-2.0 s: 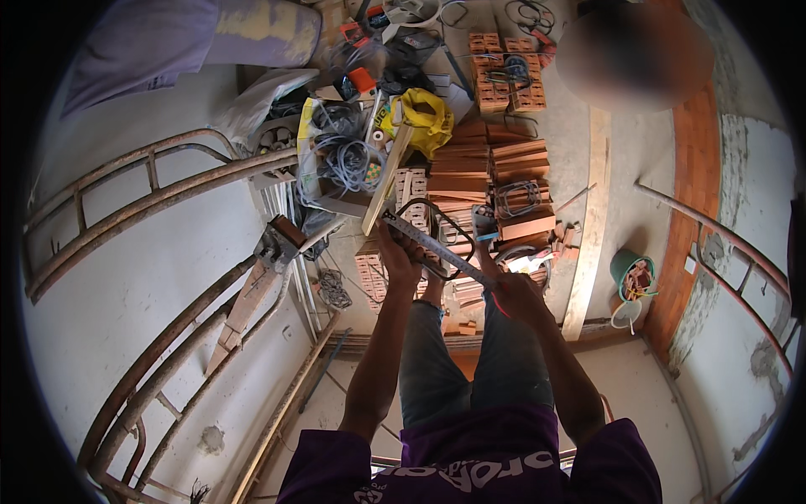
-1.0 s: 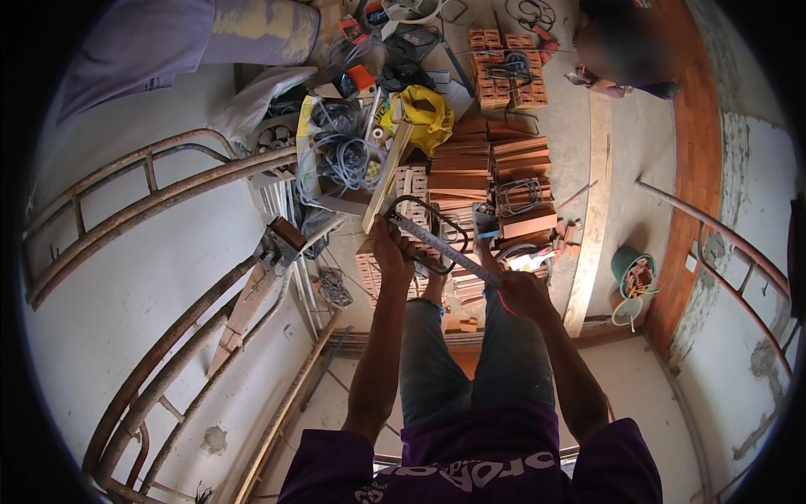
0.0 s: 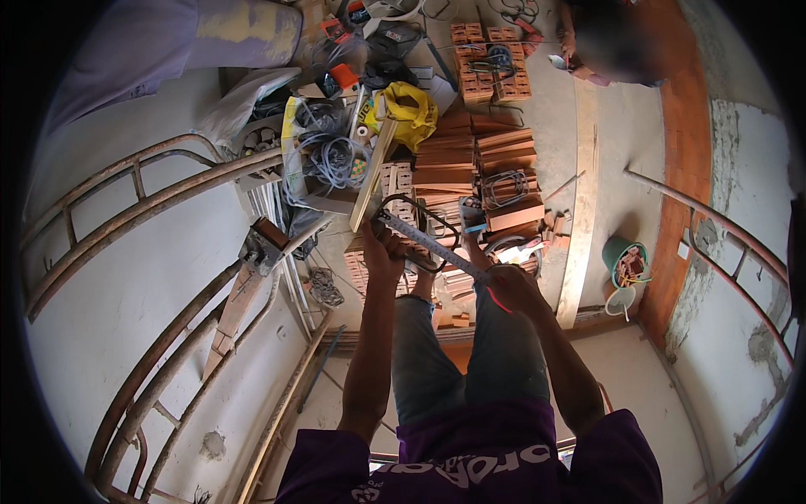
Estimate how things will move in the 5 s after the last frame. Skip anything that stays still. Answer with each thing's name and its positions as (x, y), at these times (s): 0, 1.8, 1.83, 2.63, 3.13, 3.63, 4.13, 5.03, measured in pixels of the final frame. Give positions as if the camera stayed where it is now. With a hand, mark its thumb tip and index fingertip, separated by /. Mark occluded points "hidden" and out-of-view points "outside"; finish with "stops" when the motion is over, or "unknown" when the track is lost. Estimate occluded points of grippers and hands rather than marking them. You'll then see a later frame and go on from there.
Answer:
rectangular rebar stirrup: (418, 233) (424, 230) (425, 230) (426, 235) (420, 232) (427, 270) stops
red tape measure: (499, 294) (506, 299) (507, 299) (511, 290) (513, 287) (536, 264) stops
left hand: (363, 218)/(377, 230) (374, 224)/(396, 228) (374, 225)/(394, 230) (375, 228)/(390, 233) (363, 226)/(382, 218) (400, 226)/(419, 236) stops
right hand: (489, 277)/(493, 281) (500, 286)/(501, 289) (501, 285)/(502, 288) (504, 277)/(502, 277) (508, 277)/(507, 279) (536, 265)/(536, 266) stops

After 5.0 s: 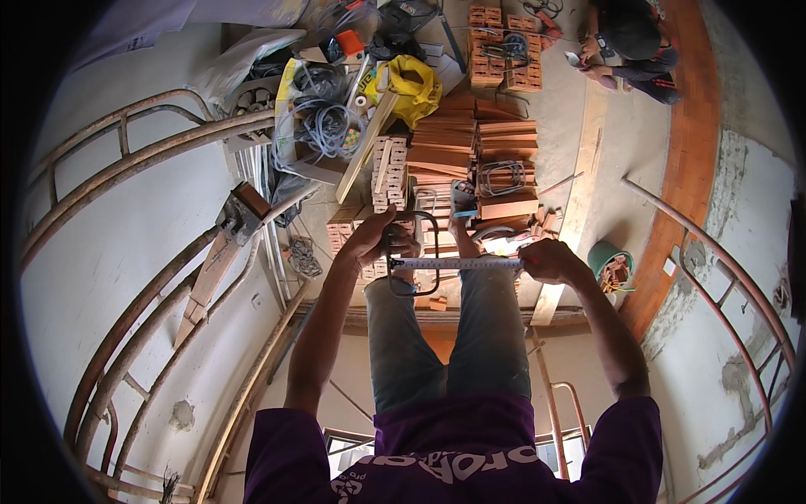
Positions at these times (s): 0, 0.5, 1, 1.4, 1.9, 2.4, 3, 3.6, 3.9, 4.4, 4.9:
rectangular rebar stirrup: (413, 253) (399, 232) (475, 192) (487, 184) (495, 177) (495, 174) (500, 172) (495, 173) (500, 176) (493, 176) (495, 179)
red tape measure: (525, 262) (500, 273) (431, 280) hidden hidden hidden hidden hidden (404, 263) (411, 255) (416, 255)
left hand: (390, 204)/(409, 218) (359, 210)/(376, 208) (465, 195)/(470, 198) (484, 188)/(485, 186) (485, 189)/(483, 192) (484, 184)/(478, 187) (488, 181)/(484, 183) (482, 185)/(474, 182) (489, 174)/(487, 162) (477, 169)/(480, 160) (485, 171)/(484, 165)
right hand: (524, 264)/(527, 263) (484, 275)/(492, 252) (426, 255)/(425, 251) (417, 252)/(415, 248) (407, 249)/(408, 244) (399, 251)/(404, 242) (400, 247)/(406, 238) (399, 246)/(405, 238) (406, 237)/(406, 235) (416, 236)/(412, 241) (419, 235)/(414, 240)

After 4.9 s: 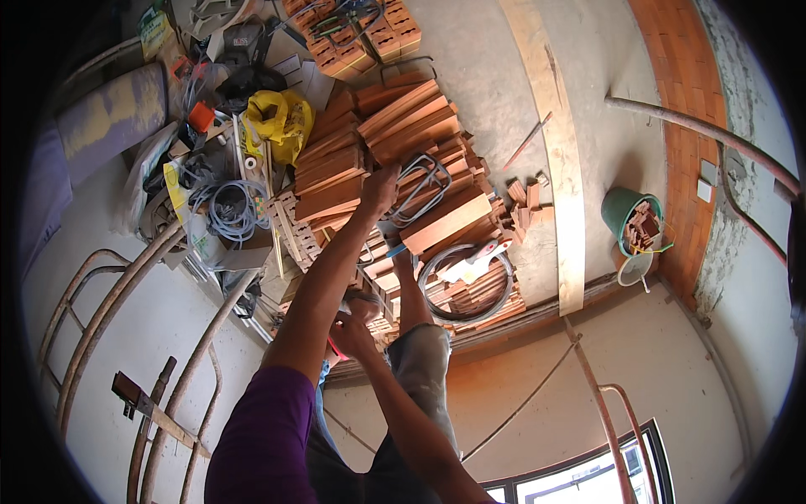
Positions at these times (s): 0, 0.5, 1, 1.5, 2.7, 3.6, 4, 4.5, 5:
red tape measure: (336, 345) (340, 345) (347, 343) (355, 350) (288, 347) (263, 308) (261, 301) stops
left hand: (399, 184)/(394, 175) (405, 208)/(406, 185) (325, 226)/(329, 229) (368, 254)/(357, 245) (362, 208)/(352, 199) (355, 208)/(345, 203) stops
right hand: (327, 321)/(332, 323) (333, 324)/(335, 322) (335, 327)/(343, 324) (344, 336)/(351, 332) (284, 343)/(292, 331) (250, 319)/(271, 301) (247, 311)/(269, 296) (250, 320)/(269, 299) (251, 319)/(266, 295)

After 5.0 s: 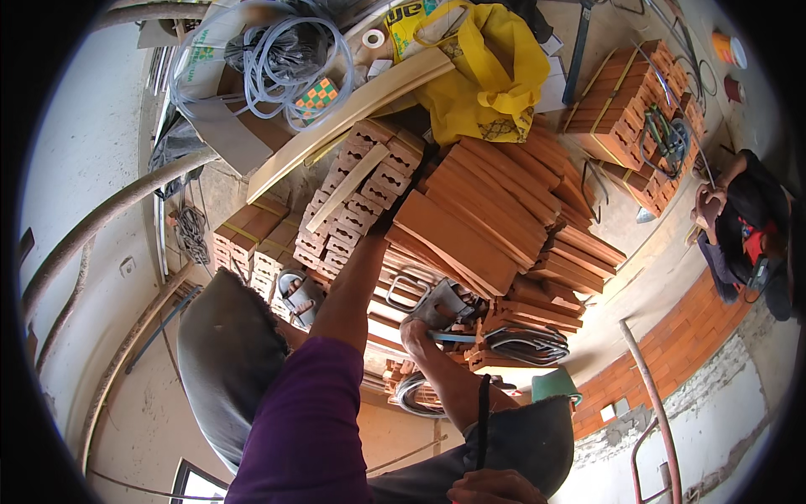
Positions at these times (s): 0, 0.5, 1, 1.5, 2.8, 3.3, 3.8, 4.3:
red tape measure: (455, 499) outside outside (406, 484) (361, 430) (419, 395) (433, 273) (434, 279)
straight rebar rod: hidden hidden (408, 189) (391, 217) (369, 278) (325, 345) (316, 302) (297, 350)
left hand: (394, 202)/(382, 189) (393, 205)/(380, 193) (393, 211)/(380, 202) (369, 228)/(358, 224) (385, 288)/(383, 288) (354, 352)/(349, 352) (246, 377)/(253, 373) (248, 401)/(256, 400)
right hand: outside/(465, 491) outside/(455, 487) outside/(428, 482) (381, 494)/(397, 460) (349, 419)/(362, 401) (416, 385)/(423, 367) (416, 268)/(457, 267) (428, 337)/(434, 332)

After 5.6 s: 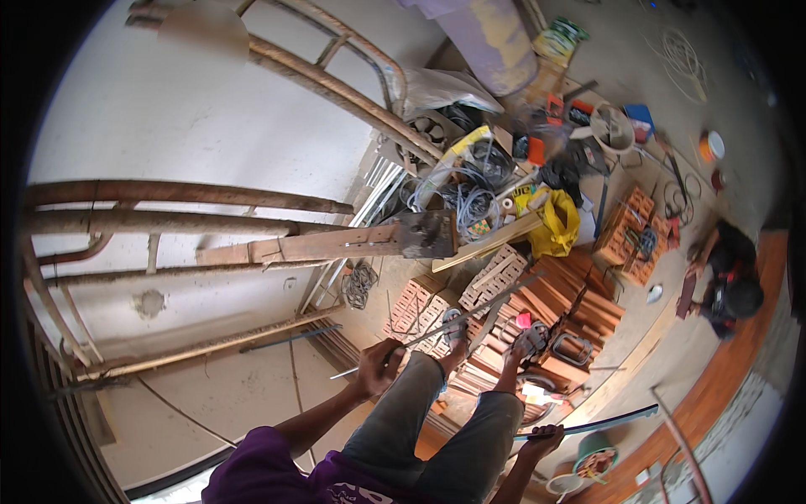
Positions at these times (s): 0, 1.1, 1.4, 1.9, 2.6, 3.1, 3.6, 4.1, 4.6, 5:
straight rebar rod: (441, 329) (483, 241) (493, 243) (471, 232) (486, 232) (470, 236) (480, 235) (472, 238) (476, 238) (479, 239)
blue rebar bending wrench: (589, 426) (614, 317) (621, 289) (603, 202) (593, 200) (532, 186) (484, 175) (463, 162) (475, 171) (449, 166)
left hand: (401, 346)/(401, 348) (513, 240)/(510, 225) (512, 242)/(512, 229) (500, 225)/(509, 217) (356, 252)/(356, 241) (358, 249)/(359, 235) stops
right hand: (562, 424)/(552, 429) (600, 345)/(591, 351) (590, 314)/(592, 328) (570, 220)/(568, 231) (594, 224)/(585, 241) (593, 208)/(603, 203) (525, 150)/(522, 124) (501, 143)/(500, 114) (517, 153)/(515, 124) (487, 144)/(481, 111)

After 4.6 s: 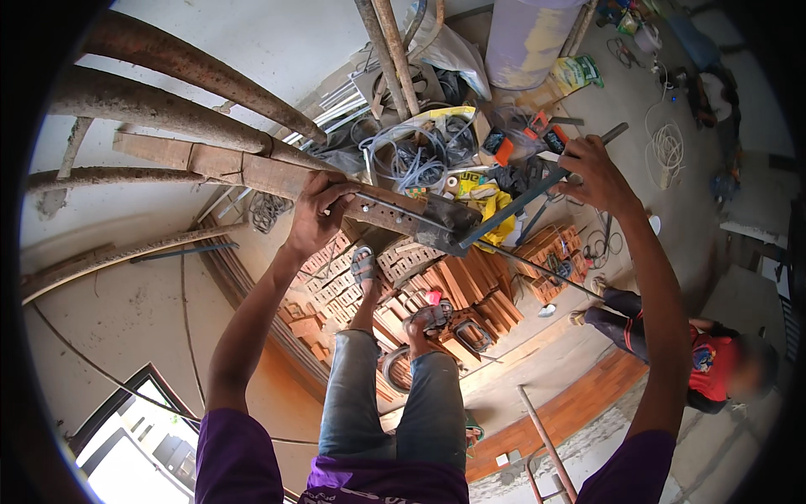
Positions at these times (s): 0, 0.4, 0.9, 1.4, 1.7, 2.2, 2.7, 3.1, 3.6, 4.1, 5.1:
straight rebar rod: (484, 243) (481, 242) (477, 244) (476, 248) (478, 251) (481, 261) (491, 268) (485, 264) (475, 251) (470, 256) (466, 247)
blue rebar bending wrench: (529, 195) (517, 181) (521, 186) (525, 203) (525, 201) (505, 205) (517, 194) (524, 193) (532, 189) (525, 209) (528, 218)
left hand: (349, 194)/(357, 186) (347, 195)/(354, 185) (346, 195)/(357, 183) (350, 185)/(370, 161) (348, 188)/(368, 161) (488, 306)/(499, 295) (453, 240)/(476, 233) (448, 222)/(473, 247) (450, 234)/(476, 246) (487, 275)/(504, 296) (508, 308)/(519, 332)
right hand: (557, 193)/(568, 168) (542, 172)/(551, 141) (545, 177)/(551, 147) (553, 199)/(564, 171) (550, 200)/(562, 171) (542, 199)/(560, 170) (535, 196)/(547, 167) (539, 197)/(554, 171) (575, 181)/(583, 152) (578, 199)/(593, 172) (583, 211)/(597, 190)

